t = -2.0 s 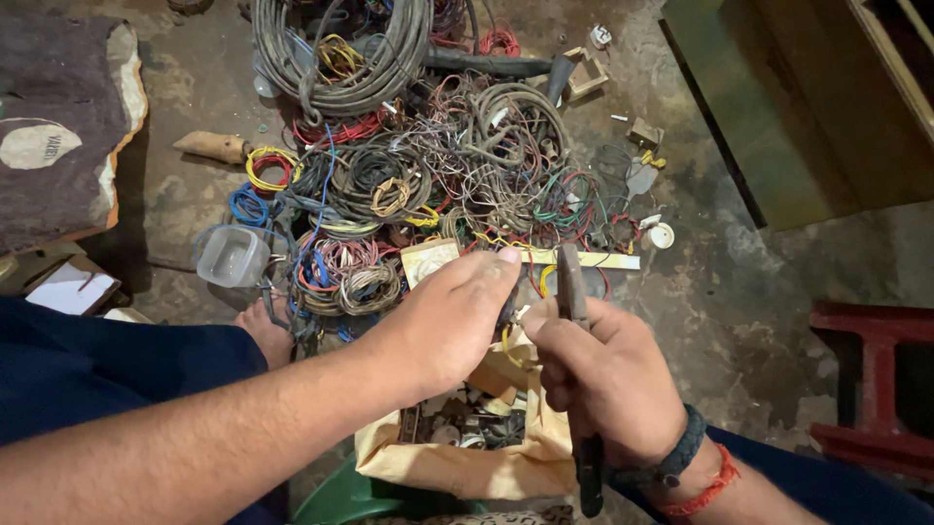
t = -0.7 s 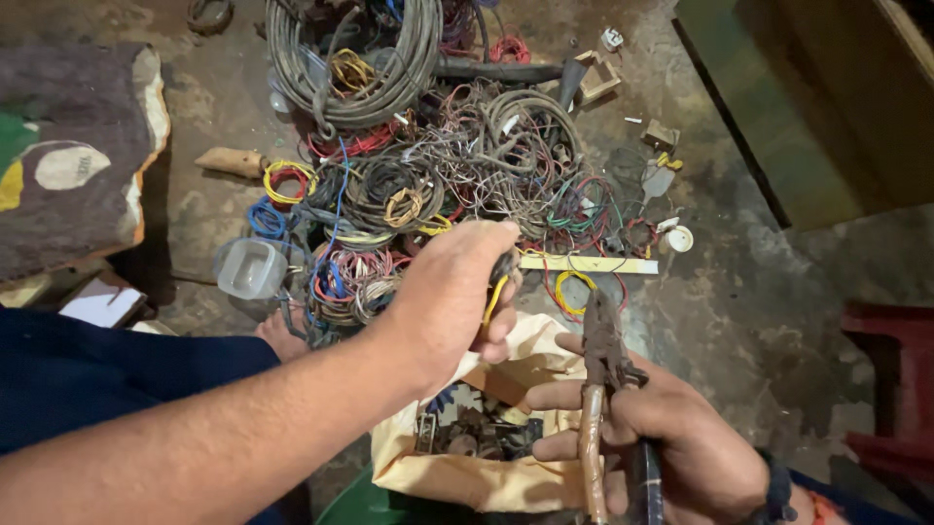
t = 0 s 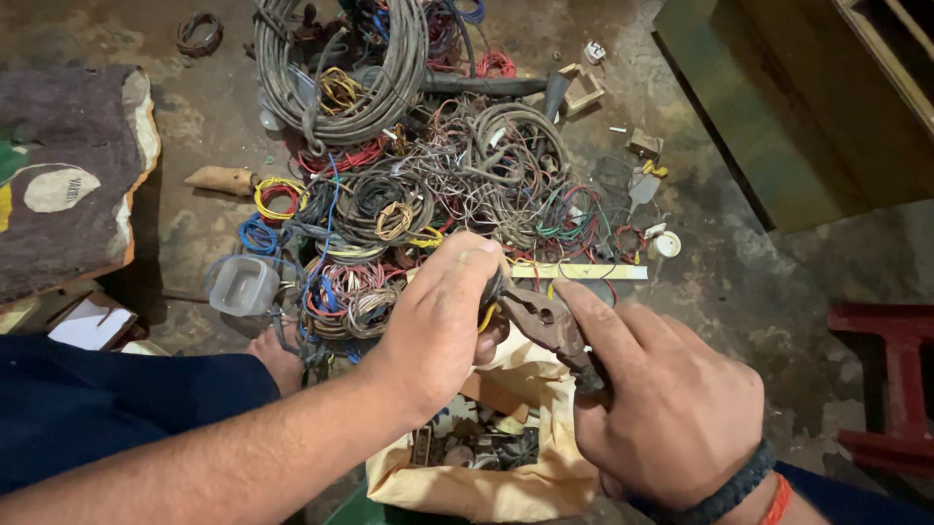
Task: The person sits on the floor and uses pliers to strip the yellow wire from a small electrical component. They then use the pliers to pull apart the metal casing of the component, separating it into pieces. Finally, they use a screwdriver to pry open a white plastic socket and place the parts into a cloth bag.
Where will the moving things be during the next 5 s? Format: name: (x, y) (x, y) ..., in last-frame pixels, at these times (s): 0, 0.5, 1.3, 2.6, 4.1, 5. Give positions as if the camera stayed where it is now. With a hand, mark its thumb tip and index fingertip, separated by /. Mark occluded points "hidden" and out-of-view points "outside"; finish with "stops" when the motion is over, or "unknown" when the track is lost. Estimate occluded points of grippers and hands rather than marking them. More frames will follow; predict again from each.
rusty pliers: (572, 350) (579, 345) (629, 332) (588, 322) (593, 318) (643, 344)
small round metal electrical component: (495, 289) (492, 287) (499, 296) (493, 286) (524, 288) (537, 295)
short yellow wire piece: (486, 316) (489, 315) hidden (489, 312) (539, 288) (577, 305)
left hand: (485, 252)/(499, 282) (477, 249)/(498, 282) (499, 309)/(505, 283) (487, 240)/(497, 291) (520, 248)/(539, 265) (570, 320)/(575, 294)
right hand: (599, 393)/(561, 272) (598, 387)/(575, 266) (629, 358)/(584, 286) (604, 356)/(578, 315) (542, 316)/(538, 318) (591, 320)/(596, 307)

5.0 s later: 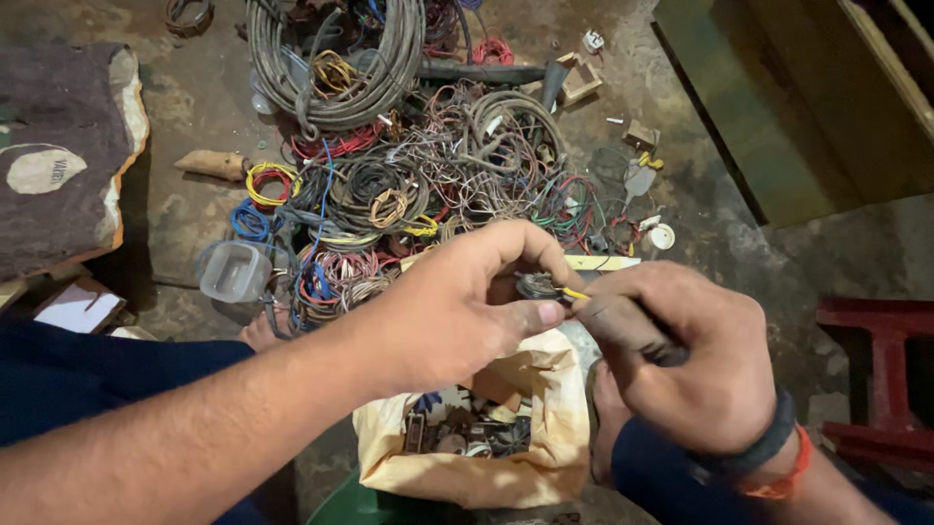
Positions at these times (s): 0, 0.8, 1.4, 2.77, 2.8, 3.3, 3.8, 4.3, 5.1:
rusty pliers: (639, 335) (611, 304) (684, 253) (604, 306) stops
small round metal electrical component: (536, 286) (513, 315) (501, 331) (517, 310) stops
short yellow wire piece: (575, 295) (532, 240) (514, 217) (509, 200) stops
left hand: (568, 311)/(573, 285) (509, 357)/(497, 322) (488, 348)/(507, 326) (519, 337)/(520, 286) (519, 336)/(520, 285) (516, 338)/(517, 289) (517, 338)/(520, 289) (515, 338)/(520, 288) (515, 339)/(518, 281)
right hand: (589, 311)/(593, 299) (577, 313)/(578, 340) (664, 225)/(646, 238) (558, 322)/(560, 317) (559, 321)/(560, 316) (561, 311)/(564, 313) (562, 316)/(567, 323) (560, 318)/(566, 321) (552, 318)/(556, 308)

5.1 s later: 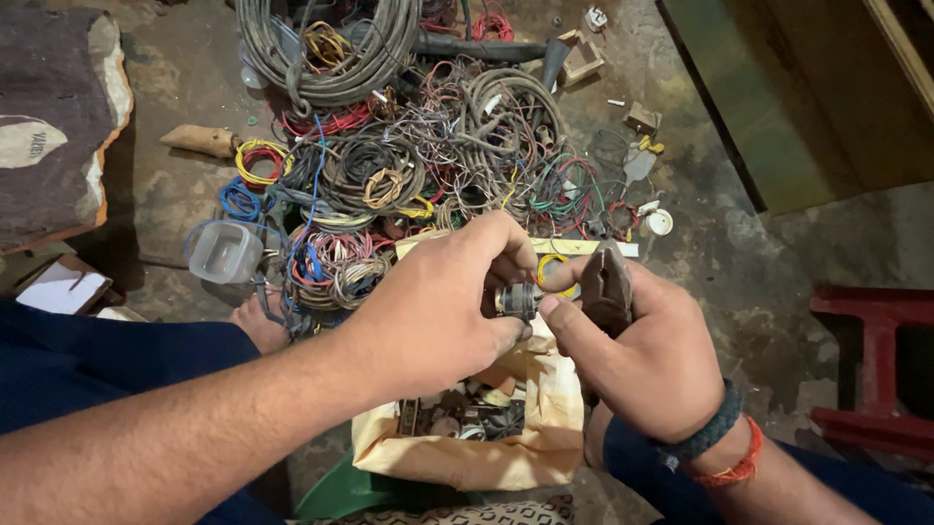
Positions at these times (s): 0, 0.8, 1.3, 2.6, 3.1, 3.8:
rusty pliers: (607, 298) (613, 302) (591, 325) (564, 390) (560, 395) (579, 400)
small round metal electrical component: (518, 300) (519, 306) (514, 313) (489, 282) (488, 290) (500, 303)
left hand: (513, 329)/(517, 270) (507, 320)/(534, 285) (502, 325)/(519, 292) (523, 303)/(492, 267) (506, 300)/(494, 273) (481, 304)/(526, 268)
right hand: (551, 308)/(555, 297) (566, 308)/(555, 307) (543, 323)/(551, 298) (581, 448)/(532, 361) (585, 458)/(529, 371) (566, 449)/(538, 371)

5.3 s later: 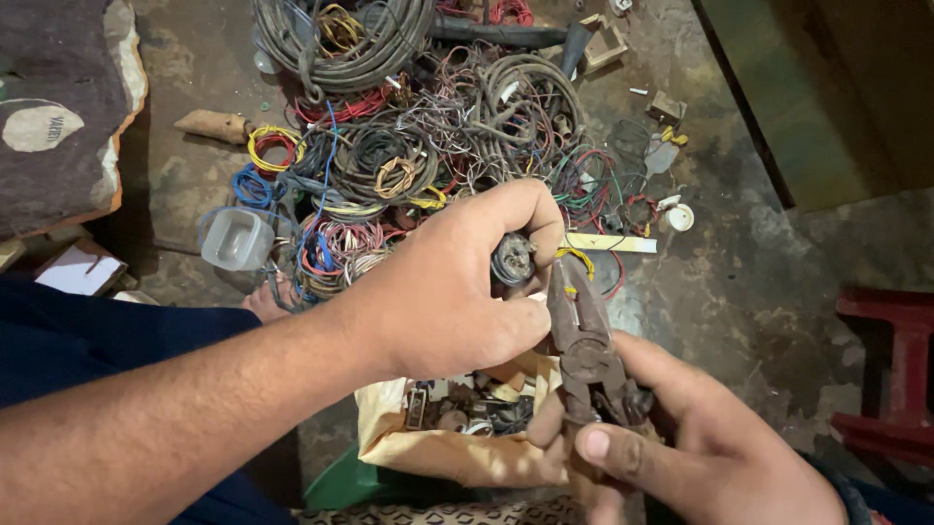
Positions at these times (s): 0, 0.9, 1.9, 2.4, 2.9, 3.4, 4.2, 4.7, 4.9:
rusty pliers: (595, 382) (589, 397) (580, 412) (563, 454) (558, 460) (589, 401) (625, 299) (613, 389) (580, 388)
small round metal electrical component: (512, 261) (521, 280) (525, 309) (506, 367) (497, 377) (484, 294) (496, 255) (492, 283) (497, 284)
left hand: (542, 314)/(542, 268) (532, 321)/(553, 293) (543, 343)/(542, 308) (474, 416)/(513, 400) (471, 432)/(506, 423) (497, 351)/(498, 327) (536, 281)/(527, 290) (495, 308)/(497, 266) (480, 303)/(488, 267)
right hand: (586, 439)/(556, 366) (616, 472)/(558, 395) (534, 462)/(526, 387) (546, 491)/(540, 417) (550, 493)/(549, 436) (564, 436)/(566, 390) (637, 379)/(581, 350) (698, 501)/(610, 424) (665, 492)/(588, 443)

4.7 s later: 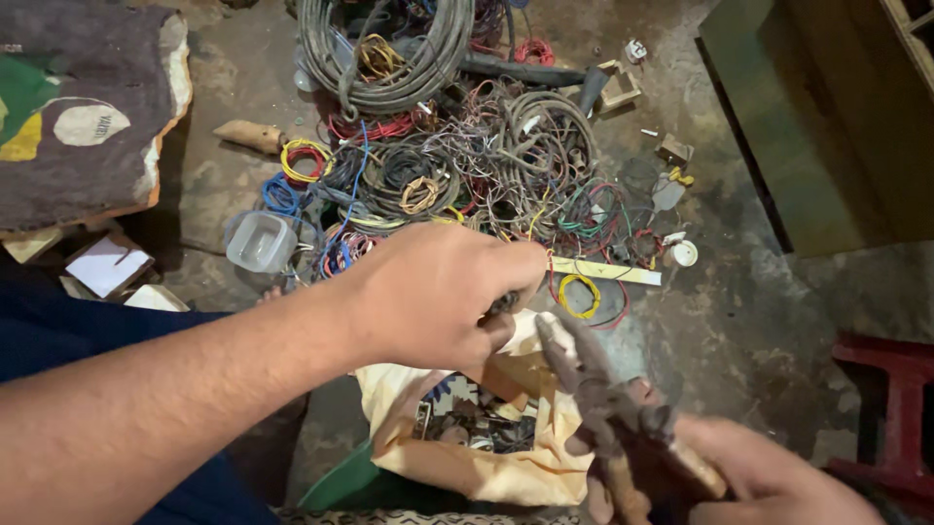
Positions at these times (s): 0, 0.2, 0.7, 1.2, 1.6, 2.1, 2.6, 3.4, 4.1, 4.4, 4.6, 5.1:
rusty pliers: (613, 416) (580, 413) (572, 408) (591, 370) (571, 369) (611, 340) (593, 333) (603, 326) (603, 335) (603, 338) (599, 341) (596, 335)
small round metal electrical component: (504, 303) (508, 305) (497, 325) (502, 302) (511, 285) (524, 314) (531, 328) (529, 329) (535, 326) stops
left hand: (505, 328)/(510, 288) (490, 321)/(500, 287) (489, 334)/(505, 306) (473, 334)/(499, 301) (518, 323)/(506, 262) (504, 334)/(536, 291) (501, 343)/(530, 302) (522, 358)/(541, 321) (539, 350)/(554, 314) (544, 353)/(544, 312) (530, 357)/(528, 321) (550, 358)/(552, 325)
right hand: outside/(609, 451) (659, 524)/(585, 469) (648, 516)/(572, 463) (620, 433)/(608, 336) (584, 420)/(551, 350) (587, 325)/(572, 349) (559, 344)/(556, 354) (575, 338)/(566, 349) (570, 350)/(561, 346) (561, 350)/(556, 351) (557, 355)/(557, 367) (563, 351)/(559, 363)

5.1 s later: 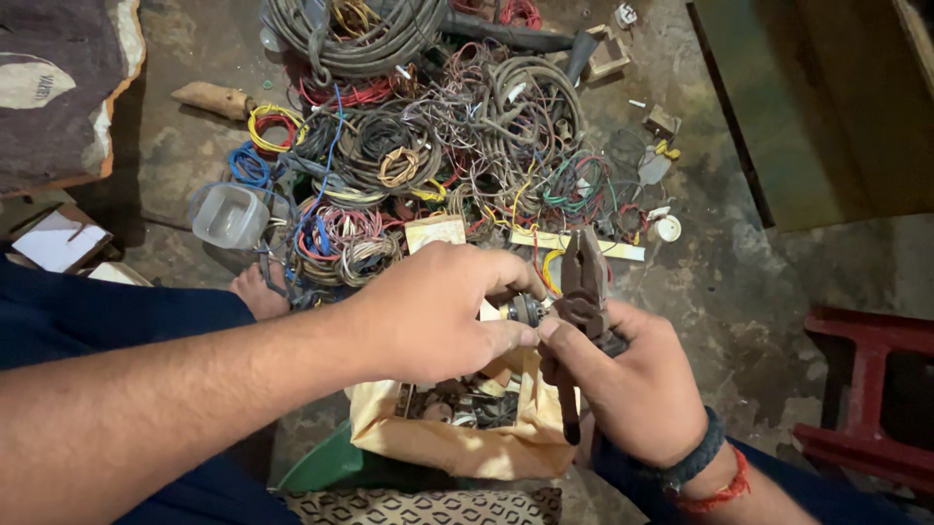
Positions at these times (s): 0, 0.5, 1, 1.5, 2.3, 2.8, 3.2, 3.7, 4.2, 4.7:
rusty pliers: (584, 314) (594, 308) (601, 307) (612, 300) (610, 326) (602, 316) stops
small round metal electrical component: (525, 311) (530, 306) (536, 302) (548, 309) (518, 321) (535, 307) (542, 302) (542, 312) stops
left hand: (538, 338)/(540, 304) (527, 331)/(535, 284) (531, 329)/(538, 276) (533, 308)/(549, 311) (527, 295)/(537, 311) (541, 320)/(554, 291) (552, 315)/(546, 310) (532, 296)/(525, 338) (536, 307)/(549, 278) (534, 326)/(545, 300)
right hand: (551, 330)/(546, 342) (561, 319)/(552, 330) (568, 317)/(554, 325) (582, 314)/(568, 320) (561, 338)/(552, 336) (571, 328)/(559, 341) (571, 320)/(558, 338) (576, 313)/(562, 331) (580, 318)/(567, 335) (585, 316)/(566, 333)

